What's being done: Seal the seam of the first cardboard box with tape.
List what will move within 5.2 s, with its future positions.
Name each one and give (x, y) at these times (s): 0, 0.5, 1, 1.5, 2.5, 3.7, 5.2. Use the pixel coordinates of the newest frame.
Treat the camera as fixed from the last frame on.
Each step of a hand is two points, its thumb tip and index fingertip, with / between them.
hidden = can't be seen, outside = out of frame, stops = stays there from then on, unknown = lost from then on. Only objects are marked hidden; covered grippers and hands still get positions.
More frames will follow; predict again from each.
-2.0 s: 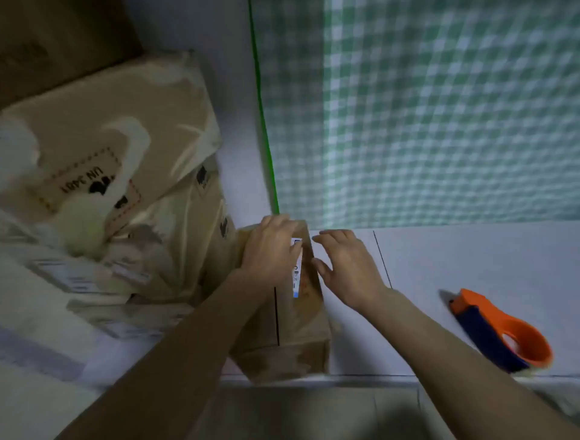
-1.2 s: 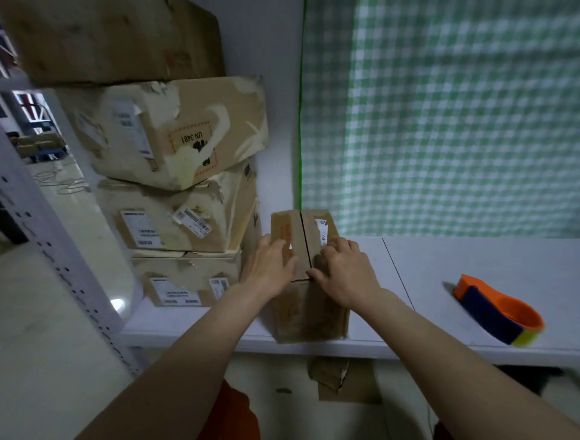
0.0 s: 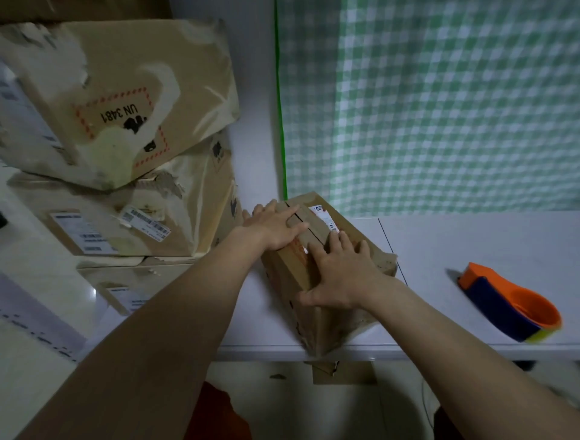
small brown cardboard box: (324, 270) (352, 269) (356, 268) (353, 263) (357, 264) (363, 272) (363, 272)
orange and blue tape dispenser: (508, 303) (508, 303) (508, 303) (508, 303) (490, 247) (371, 224) (353, 221)
left hand: (308, 223)/(297, 204) (317, 245)/(302, 230) (368, 289)/(355, 235) (431, 308)/(420, 222) (452, 254)/(418, 218) (324, 202)/(325, 200) (277, 232)/(277, 232)
right hand: (294, 296)/(308, 241) (360, 283)/(359, 243) (376, 281)/(373, 237) (455, 278)/(464, 243) (520, 260)/(514, 261) (367, 223)/(377, 231) (324, 208)/(353, 210)

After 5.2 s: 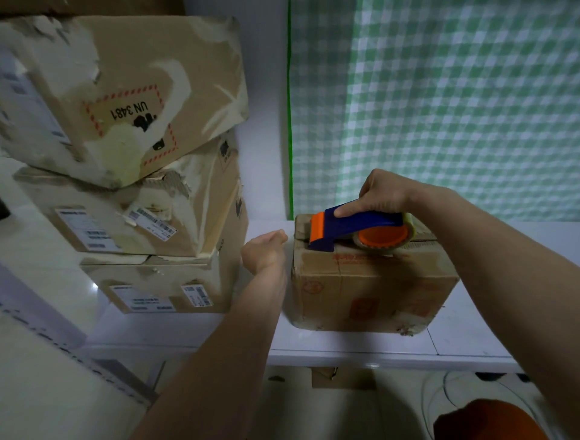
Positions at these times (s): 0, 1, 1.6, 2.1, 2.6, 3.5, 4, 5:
small brown cardboard box: (370, 275) (370, 275) (377, 279) (386, 278) (385, 277) (371, 268) (372, 267) (343, 253)
orange and blue tape dispenser: (361, 227) (361, 230) (387, 227) (415, 233) (452, 229) (453, 232) (514, 243) (461, 274)
left hand: (283, 235)/(283, 235) (279, 235)/(281, 229) (306, 247)/(314, 217) (392, 289)/(353, 234) (381, 288)/(344, 221) (401, 280)/(387, 218) (407, 282)/(381, 221) (384, 285)/(387, 225)
right hand: (333, 213)/(362, 216) (331, 213)/(364, 214) (357, 200)/(395, 208) (383, 203)/(417, 214) (414, 201)/(453, 212) (418, 204)/(455, 214) (481, 212)/(515, 229) (451, 259)/(458, 287)

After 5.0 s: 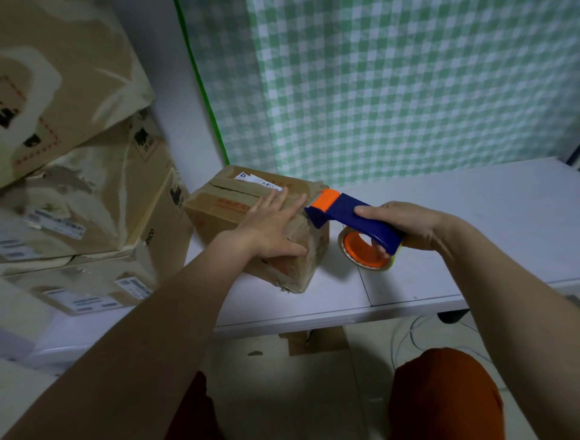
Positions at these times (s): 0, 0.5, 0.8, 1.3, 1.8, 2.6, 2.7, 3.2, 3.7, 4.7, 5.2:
small brown cardboard box: (261, 225) (258, 225) (257, 225) (256, 225) (264, 232) (257, 240) stops
orange and blue tape dispenser: (357, 227) (377, 241) (364, 239) (372, 236) (349, 191) (300, 205) (297, 208) (290, 221) (283, 222) (278, 241) (271, 241)
left hand: (305, 249)/(305, 191) (301, 253)/(302, 192) (307, 209)/(302, 188) (314, 204)/(300, 191) (272, 260)/(293, 204) (268, 263)/(274, 223) (250, 218)/(251, 203) (222, 202)/(241, 187) (224, 206)/(237, 199) (196, 236)/(197, 235) (197, 241)/(207, 251)
right hand: (353, 214)/(364, 240) (368, 231)/(375, 248) (337, 226)/(362, 242) (350, 222)/(372, 232) (345, 178)/(363, 206) (296, 202)/(310, 216) (295, 209)/(304, 218) (292, 220)/(294, 223) (285, 222)/(292, 230) (249, 230)/(275, 232) (240, 234)/(265, 235)

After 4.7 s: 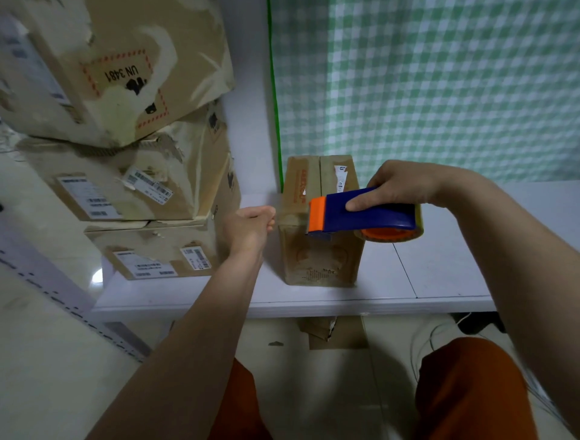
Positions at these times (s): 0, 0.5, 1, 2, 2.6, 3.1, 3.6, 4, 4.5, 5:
small brown cardboard box: (320, 222) (320, 222) (320, 222) (320, 222) (320, 222) (320, 222) (320, 222) (320, 222) (334, 211) (334, 210)
orange and blue tape dispenser: (367, 215) (358, 216) (358, 215) (356, 215) (357, 215) (375, 215) (403, 214) (404, 215) (439, 213) (447, 216)
left hand: (271, 211)/(273, 210) (269, 216)/(277, 227) (273, 228)/(272, 242) (287, 235)/(290, 217) (288, 229)/(286, 215) (298, 230)/(299, 214) (319, 225)/(320, 216) (327, 226)/(325, 216) (327, 221)/(323, 207) (368, 221)/(366, 212)
right hand: (344, 202)/(361, 209) (331, 207)/(352, 211) (330, 207)/(351, 211) (329, 210)/(347, 208) (331, 211)/(347, 206) (348, 214)/(375, 215) (377, 214)/(403, 215) (379, 212)/(408, 216) (411, 208)/(439, 212) (423, 208)/(446, 217)

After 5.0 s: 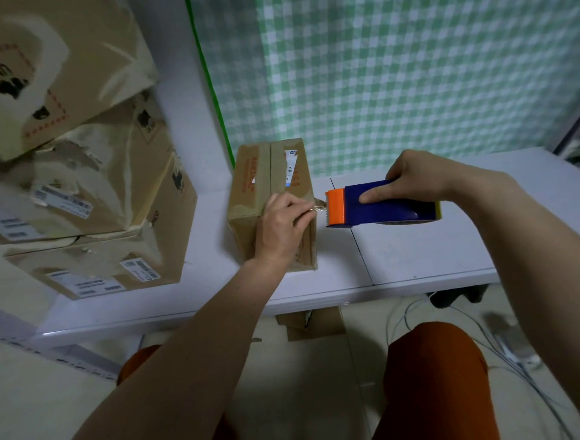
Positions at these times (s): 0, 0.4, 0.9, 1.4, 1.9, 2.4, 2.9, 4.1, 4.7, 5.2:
small brown cardboard box: (274, 206) (274, 204) (275, 203) (274, 202) (273, 203) (269, 200) (268, 202) (258, 216) (274, 224) (299, 219)
orange and blue tape dispenser: (383, 203) (417, 202) (403, 207) (395, 205) (360, 209) (383, 226) (405, 231) (404, 237) stops
left hand: (311, 214)/(309, 204) (313, 212)/(309, 201) (320, 210)/(324, 186) (324, 195)/(317, 192) (318, 194)/(303, 166) (309, 195)/(304, 174) (310, 211)/(298, 174) (213, 215)/(190, 202) (227, 192)/(189, 191) (265, 191)/(267, 183)
right hand: (356, 197)/(384, 204) (393, 203)/(418, 207) (372, 211)/(403, 202) (363, 210)/(395, 197) (338, 213)/(362, 196) (362, 217)/(366, 214) (397, 244)/(400, 247) (284, 180)/(305, 168) (296, 179)/(315, 181) (301, 175)/(317, 170)

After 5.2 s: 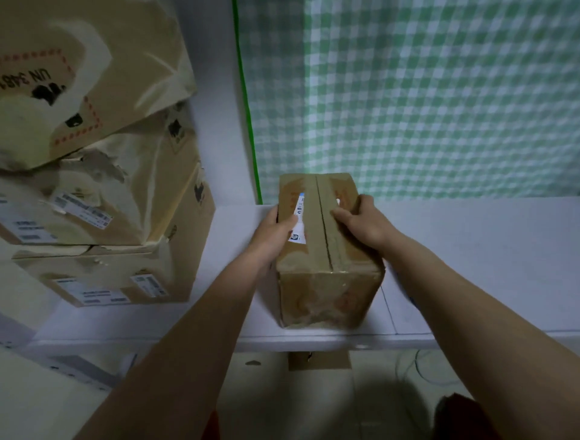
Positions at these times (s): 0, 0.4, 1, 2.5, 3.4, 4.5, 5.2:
orange and blue tape dispenser: (448, 292) (448, 292) (448, 292) (393, 264) (378, 251) (370, 245) (371, 247)
left hand: (293, 218)/(295, 209) (328, 237)/(302, 199) (365, 276)/(371, 237) (334, 234)/(348, 236) (266, 240)/(266, 249) (291, 254)/(288, 240) (281, 253)/(285, 232)
right hand: (333, 206)/(349, 201) (337, 208)/(348, 196) (403, 239)/(409, 257) (422, 312)/(403, 283) (345, 255)/(375, 255) (335, 252)/(367, 248) (338, 255)/(366, 246)

